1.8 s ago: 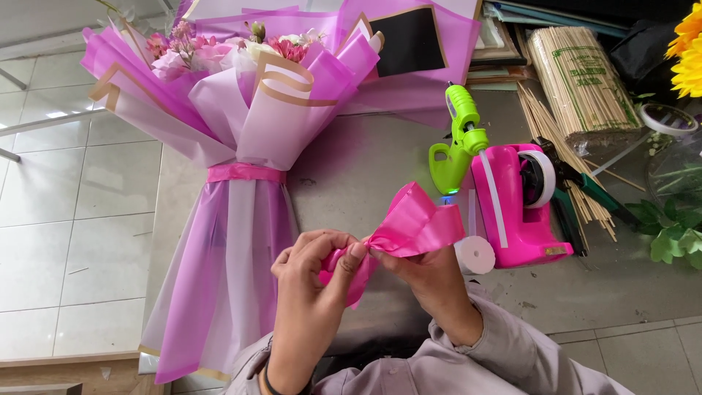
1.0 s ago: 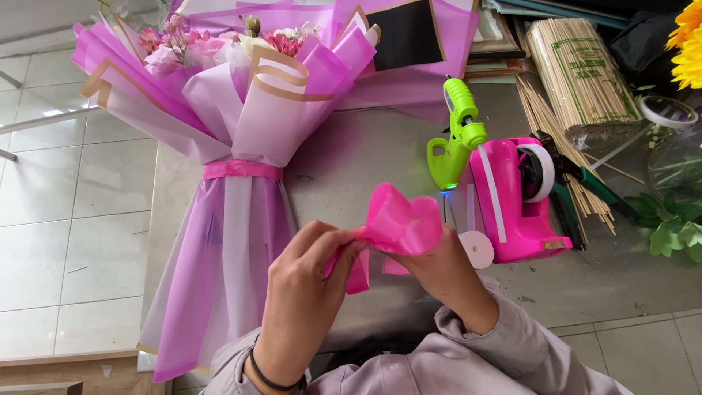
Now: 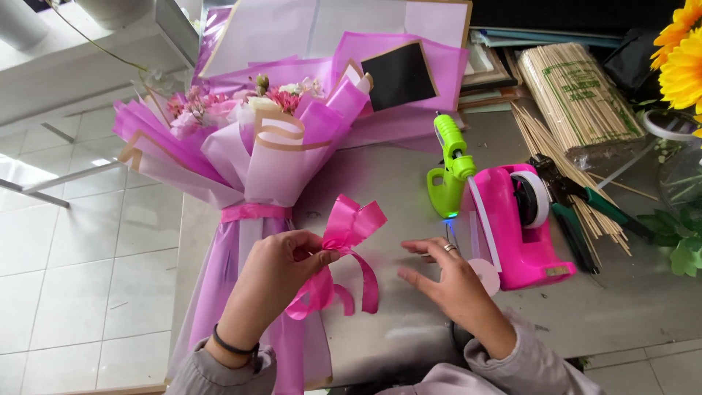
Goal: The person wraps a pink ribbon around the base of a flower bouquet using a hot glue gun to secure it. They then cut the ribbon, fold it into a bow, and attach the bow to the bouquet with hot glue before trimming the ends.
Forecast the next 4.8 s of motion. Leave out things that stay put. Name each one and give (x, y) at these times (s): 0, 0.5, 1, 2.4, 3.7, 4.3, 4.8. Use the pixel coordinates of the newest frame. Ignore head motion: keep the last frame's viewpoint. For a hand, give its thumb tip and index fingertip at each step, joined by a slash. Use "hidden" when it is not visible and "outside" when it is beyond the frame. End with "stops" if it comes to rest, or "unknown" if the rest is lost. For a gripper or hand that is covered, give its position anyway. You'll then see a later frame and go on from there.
pink ribbon bow: (338, 244) (327, 252) (290, 229) (301, 250) (267, 276) (245, 215) (247, 212)
green hot glue gun: (452, 167) (452, 161) (449, 224) (420, 267) (440, 177) stops
flower bouquet wrapped in purple paper: (252, 197) (252, 197) (252, 197) (252, 197) (252, 197) (250, 184) (249, 180)
left hand: (338, 255)/(321, 267) (324, 266)/(324, 243) (291, 265)/(308, 254) (295, 285)/(305, 232) (239, 322)/(168, 291) (223, 214)/(205, 220) (241, 208)/(204, 204)
right hand: (405, 272)/(409, 244) (424, 187)/(450, 172) (438, 258)/(426, 227) (410, 274)/(415, 265) (312, 298)/(319, 299) (286, 222)/(281, 211) (243, 229)/(241, 213)

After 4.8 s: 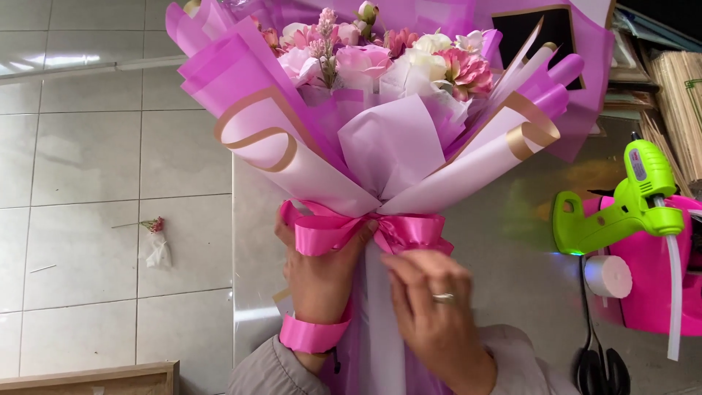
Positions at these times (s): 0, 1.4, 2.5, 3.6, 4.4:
pink ribbon bow: (370, 227) (388, 226) (391, 233) (414, 240) (412, 228)
flower bouquet wrapped in purple paper: (378, 181) (395, 190) (387, 178) stops
left hand: (372, 226)/(286, 202) (376, 260)/(308, 234) (407, 371)/(414, 356) (484, 304)/(483, 288) (476, 293)/(473, 282)
right hand: (394, 265)/(400, 245) (407, 252)/(390, 224) (524, 359)/(513, 320) (517, 311)/(486, 297) (481, 285)/(480, 286)

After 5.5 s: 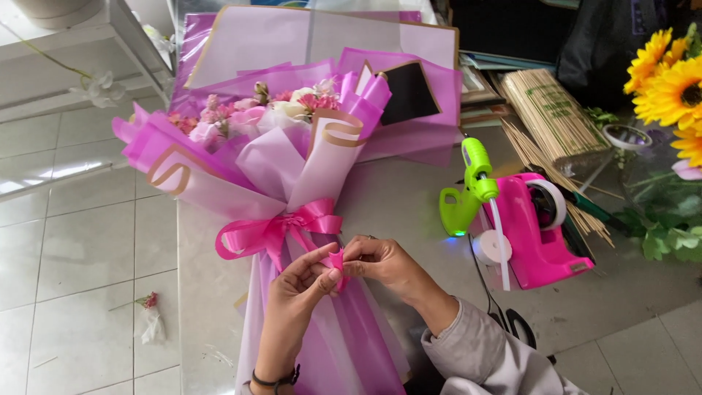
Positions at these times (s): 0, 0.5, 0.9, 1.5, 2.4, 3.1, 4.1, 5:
green hot glue gun: (469, 187) (469, 187) (469, 187) (469, 187) (469, 187) (469, 187) (472, 185) (491, 158)
black-handled scissors: (499, 311) (493, 304) (488, 318) (422, 313) (400, 320) (399, 323) (440, 288) (440, 288)
left hand: (337, 272)/(335, 247) (344, 273)/(340, 271) (347, 270)/(346, 270) (345, 271)/(346, 273) (356, 271)/(355, 274) (352, 270)/(353, 272) (379, 362)/(384, 317) (280, 346)/(283, 319)
right hand: (342, 267)/(341, 267) (477, 324)/(490, 306) (497, 356)/(501, 312) (430, 358)/(396, 310) (401, 339)/(390, 328) (401, 341)/(392, 333) (460, 205)/(492, 193) (460, 196)/(491, 184)

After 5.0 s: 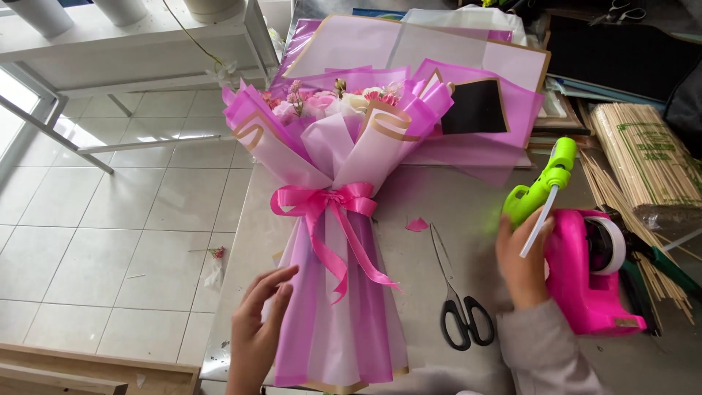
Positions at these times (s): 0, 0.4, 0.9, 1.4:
pink ribbon bow: (325, 200) (323, 196) (325, 196) (371, 222)
flower bouquet wrapped in purple paper: (329, 179) (329, 179) (329, 179) (377, 195)
left hand: (290, 288)/(300, 270) (333, 224)/(332, 203) (279, 215)/(283, 201) (360, 227)/(361, 228)
right hand: (506, 219)/(544, 215) (336, 216)/(327, 196) (374, 201)/(374, 188) (393, 233)/(420, 213)

